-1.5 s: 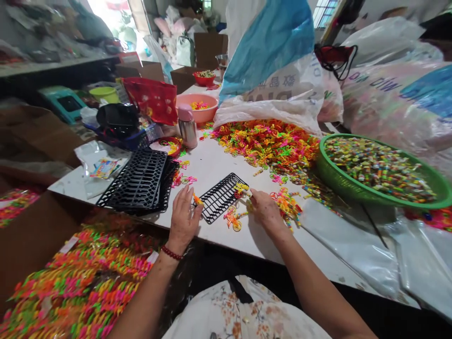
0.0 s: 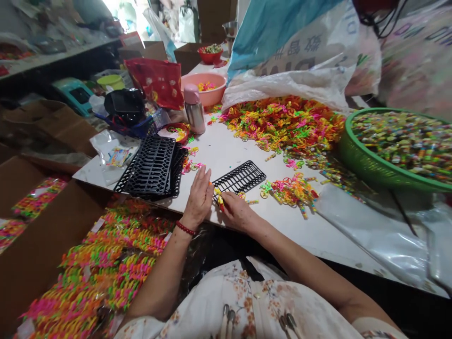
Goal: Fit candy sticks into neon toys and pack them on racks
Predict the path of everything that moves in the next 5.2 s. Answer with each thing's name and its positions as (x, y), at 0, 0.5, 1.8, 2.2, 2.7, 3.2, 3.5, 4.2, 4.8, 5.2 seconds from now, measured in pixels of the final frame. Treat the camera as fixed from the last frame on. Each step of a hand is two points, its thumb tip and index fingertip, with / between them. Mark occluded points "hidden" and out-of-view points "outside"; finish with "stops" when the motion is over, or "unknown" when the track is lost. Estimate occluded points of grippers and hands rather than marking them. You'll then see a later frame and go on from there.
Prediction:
black plastic rack: (238, 180) (241, 182) (242, 178) (242, 182) (241, 181) (240, 178) (243, 180) (246, 183) (247, 181) (249, 181)
orange and yellow candy toy: (242, 197) (242, 197) (214, 187) (224, 193) (222, 194) hidden hidden hidden hidden hidden
green candy toy: (266, 189) (266, 189) (266, 189) (263, 187) (259, 183) (224, 198) (225, 203) hidden hidden hidden
yellow and orange candy toy: hidden hidden hidden hidden hidden hidden hidden (286, 177) (219, 178) (218, 182)
left hand: (212, 187)/(213, 170) (224, 194)/(228, 190) (216, 185)/(212, 165) (221, 191)/(223, 171) (220, 192)/(223, 173) (221, 193)/(222, 173) (226, 198)/(234, 183) (226, 186)/(221, 165) (222, 184)/(218, 164) (227, 184)/(225, 164)
right hand: (225, 204)/(220, 201) (252, 204)/(250, 207) (212, 187)/(211, 187) (258, 192)/(255, 191) (258, 192)/(257, 189) (225, 202)/(222, 204) (228, 203)/(226, 199) (280, 185)/(278, 180) (219, 185)/(216, 180) (215, 185)/(214, 181)

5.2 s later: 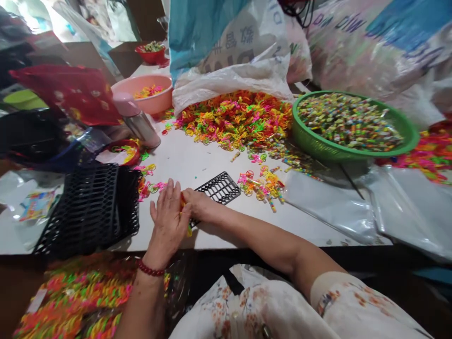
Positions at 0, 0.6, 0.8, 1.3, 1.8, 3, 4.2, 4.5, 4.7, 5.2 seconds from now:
black plastic rack: (212, 195) (210, 199) (209, 202) (206, 200) (207, 201) (210, 202) (207, 203) (209, 202) stops
pink candy toy: (246, 182) (246, 182) (246, 180) (194, 206) (193, 200) hidden hidden hidden hidden hidden
orange candy toy: hidden hidden hidden hidden hidden hidden (202, 187) (187, 196) (187, 195) hidden
left hand: (188, 206)/(180, 184) (183, 209)/(185, 188) (186, 211)/(188, 189) (182, 210)/(184, 188) (179, 213)/(182, 188) (192, 222)/(197, 210) (178, 205)/(175, 184) (179, 204)/(175, 183) unknown
right hand: (180, 206)/(179, 201) (254, 182)/(255, 185) (255, 180)/(253, 183) (203, 211)/(202, 212) (197, 210)/(198, 195) (237, 210)/(236, 205) (197, 195)/(198, 194) (187, 200)/(184, 201) (188, 200)/(185, 201) (191, 203)/(188, 199)

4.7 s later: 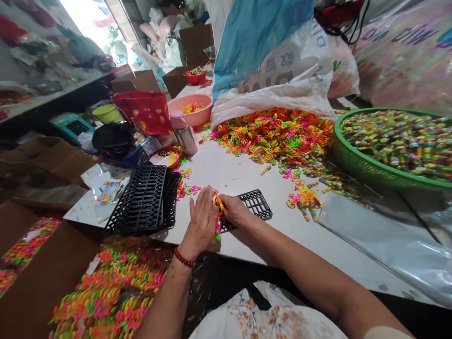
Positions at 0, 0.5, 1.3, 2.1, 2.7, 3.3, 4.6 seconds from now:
yellow and pink candy toy: hidden hidden (292, 194) (226, 220) (225, 217) (224, 223) hidden
right hand: (218, 206)/(215, 207) (221, 209)/(218, 205) (288, 205)/(287, 206) (226, 225)/(225, 229) (227, 222)/(225, 227) (225, 222)/(225, 227) (297, 203)/(297, 206)

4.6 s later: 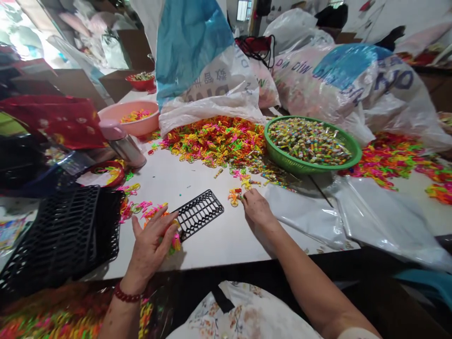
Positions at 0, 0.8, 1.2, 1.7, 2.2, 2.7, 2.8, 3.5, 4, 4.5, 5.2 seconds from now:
black plastic rack: (195, 215) (198, 212) (197, 216) (197, 212) (199, 211) (196, 209) (196, 209) (195, 212) (193, 207) (170, 197) (167, 200)
orange toy with striped candy stick: (236, 196) (176, 208) hidden hidden hidden hidden hidden hidden hidden hidden hidden
yellow candy toy: (246, 182) (246, 182) (246, 182) (238, 183) (196, 221) (188, 224) (190, 224) hidden hidden hidden hidden
green and pink toy: hidden hidden hidden hidden (236, 173) (236, 173) (236, 173) (236, 173) (238, 171) (225, 199) (229, 202)
left hand: (176, 225)/(181, 215) (176, 217)/(176, 196) (182, 216)/(180, 199) (176, 216)/(175, 195) (175, 213)/(174, 193) (177, 222)/(180, 199) (181, 226)/(185, 203) (188, 229)/(192, 216) (182, 223)/(184, 212) (164, 207)/(164, 191) (227, 206)/(230, 202)
right hand: (246, 198)/(247, 199) (177, 216)/(177, 217) (191, 209)/(189, 204) (244, 186)/(240, 186) (188, 225)/(189, 225) (190, 228)/(187, 232) (189, 228)/(188, 232) (184, 237)/(178, 232) (242, 170)/(240, 168) (240, 166)/(239, 161) (241, 181)/(237, 180)

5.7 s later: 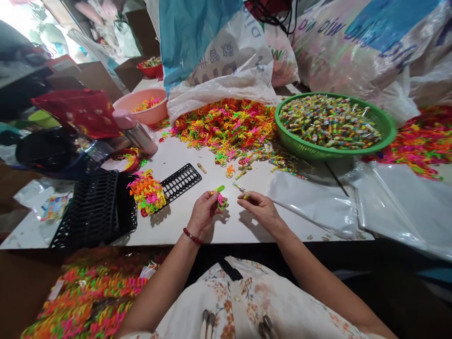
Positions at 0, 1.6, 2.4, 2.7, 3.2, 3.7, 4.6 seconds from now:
green and pink toy: (220, 198) (241, 200) (259, 169) stops
yellow and green toy: hidden hidden hidden (220, 152) (216, 156) (225, 185) (211, 231)
striped candy stick: hidden hidden (245, 172) (249, 168) (243, 175) (239, 180) (240, 226)
right hand: (238, 202)/(238, 201) (250, 203)/(245, 198) (240, 172)/(240, 173) (247, 168)/(247, 171) (239, 176)/(235, 176) (232, 183)/(233, 182) (234, 233)/(229, 225)

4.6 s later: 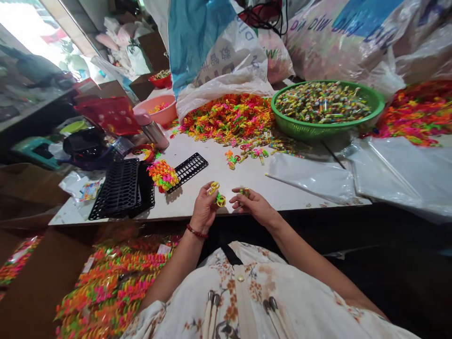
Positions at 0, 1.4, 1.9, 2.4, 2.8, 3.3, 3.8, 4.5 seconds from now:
yellow and green toy: (218, 195) (224, 198) (226, 197) (227, 189) (236, 180) (249, 168) stops
small orange toy: (230, 154) (230, 154) (230, 154) (230, 154) (230, 154) (229, 155) (213, 147) (197, 142)
striped candy stick: (242, 191) (238, 195) (237, 195) (236, 191) (243, 184) (257, 174) stops
left hand: (220, 190)/(214, 186) (219, 185)/(220, 191) (222, 185)/(222, 190) (224, 181)/(224, 186) (230, 169)/(230, 175) (233, 157)/(227, 158) (210, 147)/(208, 151) (236, 170)/(232, 169)
right hand: (237, 195)/(234, 193) (233, 194)/(236, 194) (233, 193)/(233, 192) (233, 191)/(231, 191) (243, 183)/(238, 181) (251, 181)/(246, 179) (244, 188)/(241, 184) (245, 181)/(246, 176)

